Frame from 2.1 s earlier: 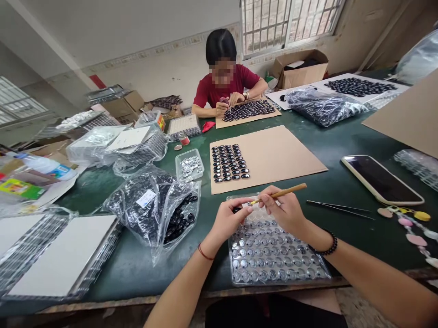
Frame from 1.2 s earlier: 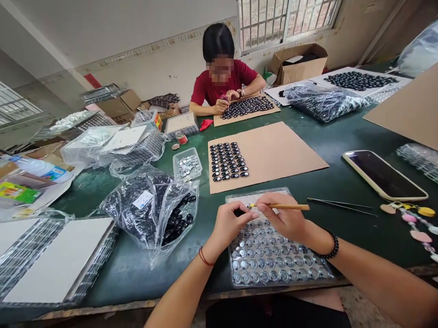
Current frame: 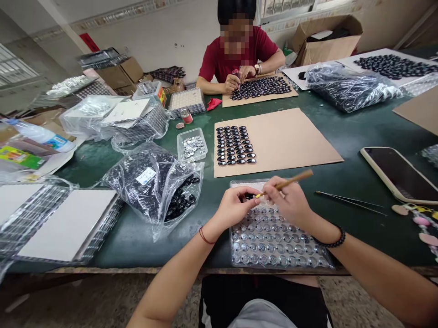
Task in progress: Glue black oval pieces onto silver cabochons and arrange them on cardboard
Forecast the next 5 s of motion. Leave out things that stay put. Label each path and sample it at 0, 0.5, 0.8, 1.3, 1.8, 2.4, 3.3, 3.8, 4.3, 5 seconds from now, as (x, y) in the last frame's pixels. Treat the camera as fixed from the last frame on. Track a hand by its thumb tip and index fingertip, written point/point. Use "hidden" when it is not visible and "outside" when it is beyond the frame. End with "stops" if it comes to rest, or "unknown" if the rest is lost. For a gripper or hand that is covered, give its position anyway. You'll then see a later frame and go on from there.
wooden pick-up stick with yellow tip: (285, 183) (265, 178) (264, 175) (281, 152) (261, 150) (294, 194) (275, 185) (287, 177) (295, 178) (283, 192)
black oval piece: (248, 196) (252, 196) (248, 196) (272, 163) (260, 159) stops
black oval piece: hidden hidden hidden (207, 179) (219, 173) (231, 178) (237, 187) (239, 187) (243, 188) (248, 190)
silver cabochon: (252, 196) hidden hidden hidden (260, 159) stops
left hand: (262, 199)/(262, 195) (264, 201)/(263, 191) (259, 193)/(263, 191) (207, 171)/(206, 167) (217, 169)/(221, 163) (234, 172)/(234, 172) (248, 184)/(246, 192) (253, 186)/(253, 183) (228, 170)/(229, 179) (257, 195)/(257, 185)
right hand: (265, 187)/(265, 196) (257, 194)/(257, 188) (257, 192)/(257, 188) (274, 163)/(273, 162) (262, 156)/(263, 159) (286, 198)/(283, 205) (263, 187)/(259, 188) (276, 175)/(268, 182) (280, 177)/(272, 181) (268, 191)/(261, 193)

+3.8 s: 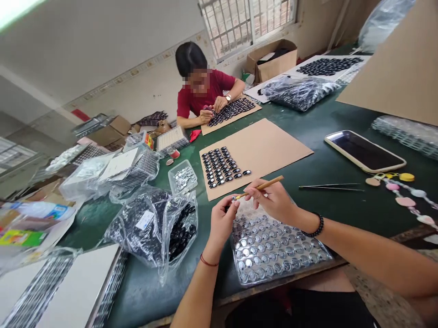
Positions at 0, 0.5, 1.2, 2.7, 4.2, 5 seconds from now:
wooden pick-up stick with yellow tip: (260, 187) (266, 186) (261, 200) (250, 190) (268, 148) (252, 181)
black oval piece: (228, 206) (232, 206) (238, 206) (241, 209) (244, 169) (244, 169)
silver cabochon: (234, 200) (238, 199) (240, 204) hidden (244, 169) (244, 169)
left hand: (239, 201)/(241, 198) (215, 193)/(219, 200) (246, 208)/(244, 198) (250, 210)/(250, 201) (223, 199)/(223, 197) (234, 204)/(236, 199)
right hand: (250, 188)/(248, 195) (254, 188)/(251, 193) (249, 203)/(246, 206) (244, 205)/(242, 201) (256, 153)/(254, 160) (240, 190)/(246, 196)

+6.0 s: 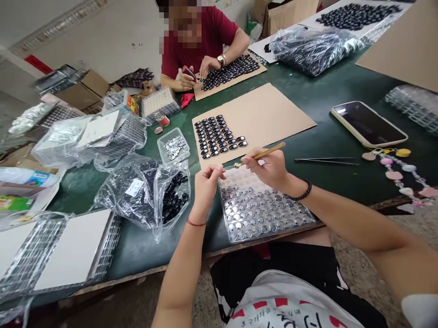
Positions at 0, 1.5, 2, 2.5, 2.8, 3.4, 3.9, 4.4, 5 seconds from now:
wooden pick-up stick with yellow tip: (261, 154) (260, 156) (256, 165) (250, 172) (250, 172) (236, 159) (238, 157) (235, 163) (246, 135)
black oval piece: hidden (226, 176) (226, 178) (226, 177) (226, 178) (225, 178) (228, 177) (230, 173) (231, 148)
silver cabochon: (237, 165) (227, 174) (225, 175) (227, 177) hidden hidden hidden hidden hidden
left hand: (223, 167)/(226, 172) (235, 179)/(232, 169) (235, 179)/(236, 176) (237, 179)/(237, 171) (238, 180)/(238, 173) (237, 180)/(236, 170) (233, 179)/(233, 168) (230, 176)/(229, 181) (213, 171)/(216, 180)
right hand: (243, 160)/(244, 166) (244, 161)/(245, 169) (241, 170)/(239, 176) (236, 177)/(234, 182) (234, 175)/(237, 181) (231, 174)/(231, 173) (231, 173)/(230, 172) (235, 172)/(231, 173) (238, 146)/(238, 146)

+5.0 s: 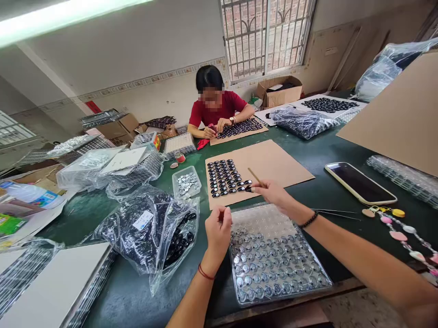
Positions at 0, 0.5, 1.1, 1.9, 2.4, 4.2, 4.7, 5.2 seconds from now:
wooden pick-up stick with yellow tip: (258, 179) (244, 170) (256, 196) (267, 207) (273, 207) (275, 196) (271, 192) (279, 196)
black oval piece: (244, 190) (244, 177) (247, 176) stops
silver cabochon: hidden hidden hidden hidden (248, 214) (294, 210) (287, 207) (291, 209)
left hand: (229, 210)/(231, 220) (247, 222)/(247, 229) (231, 206)/(230, 211) (246, 213)/(248, 224) (245, 213)/(246, 225) unknown
right hand: (251, 188)/(250, 188) (246, 176)/(248, 179) (248, 200)/(251, 209) (253, 210)/(253, 216) (258, 209)/(255, 216) (272, 198)/(265, 205) (267, 196)/(259, 194) (270, 198)/(266, 202)

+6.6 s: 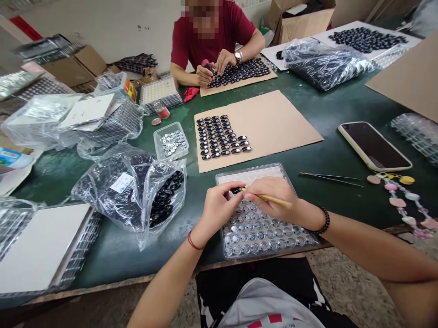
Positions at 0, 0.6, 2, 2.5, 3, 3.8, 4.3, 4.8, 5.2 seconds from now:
wooden pick-up stick with yellow tip: (268, 198) (252, 170) (232, 160) (250, 167) (257, 178) (271, 166) (268, 163) (273, 166) (275, 167)
black oval piece: (235, 190) (237, 187) (239, 134) stops
black oval piece: hidden hidden (206, 176) (206, 179) hidden hidden (219, 183) (209, 178) (224, 181)
silver cabochon: (240, 190) hidden hidden (239, 133) stops
silver cabochon: hidden hidden hidden (229, 184) (233, 181) (239, 175) (240, 175) (237, 181) (240, 180)
left hand: (245, 192)/(245, 186) (247, 192)/(246, 184) (205, 165)/(210, 164) (209, 171)/(212, 170) (241, 185)/(243, 177) unknown
right hand: (249, 197)/(247, 199) (248, 176)/(248, 181) (227, 171)/(231, 182) (234, 173)/(232, 182) (245, 181)/(240, 184) (255, 168)/(248, 175) (265, 158)/(253, 167) (257, 168)/(249, 176) (259, 168)/(249, 176)

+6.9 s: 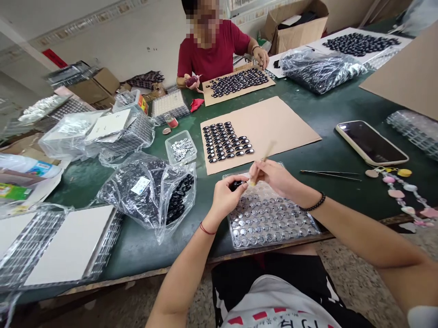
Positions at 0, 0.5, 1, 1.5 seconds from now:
wooden pick-up stick with yellow tip: (264, 162) (254, 166) (256, 163) (246, 171)
black oval piece: (236, 185) (238, 185) (243, 177) (240, 176)
left hand: (247, 185)/(248, 180) (250, 184)/(250, 175) (242, 183)/(244, 174) (241, 180)/(238, 176)
right hand: (254, 163)/(254, 177) (246, 180)/(249, 174) (249, 175)/(252, 172) (250, 176)/(249, 175)

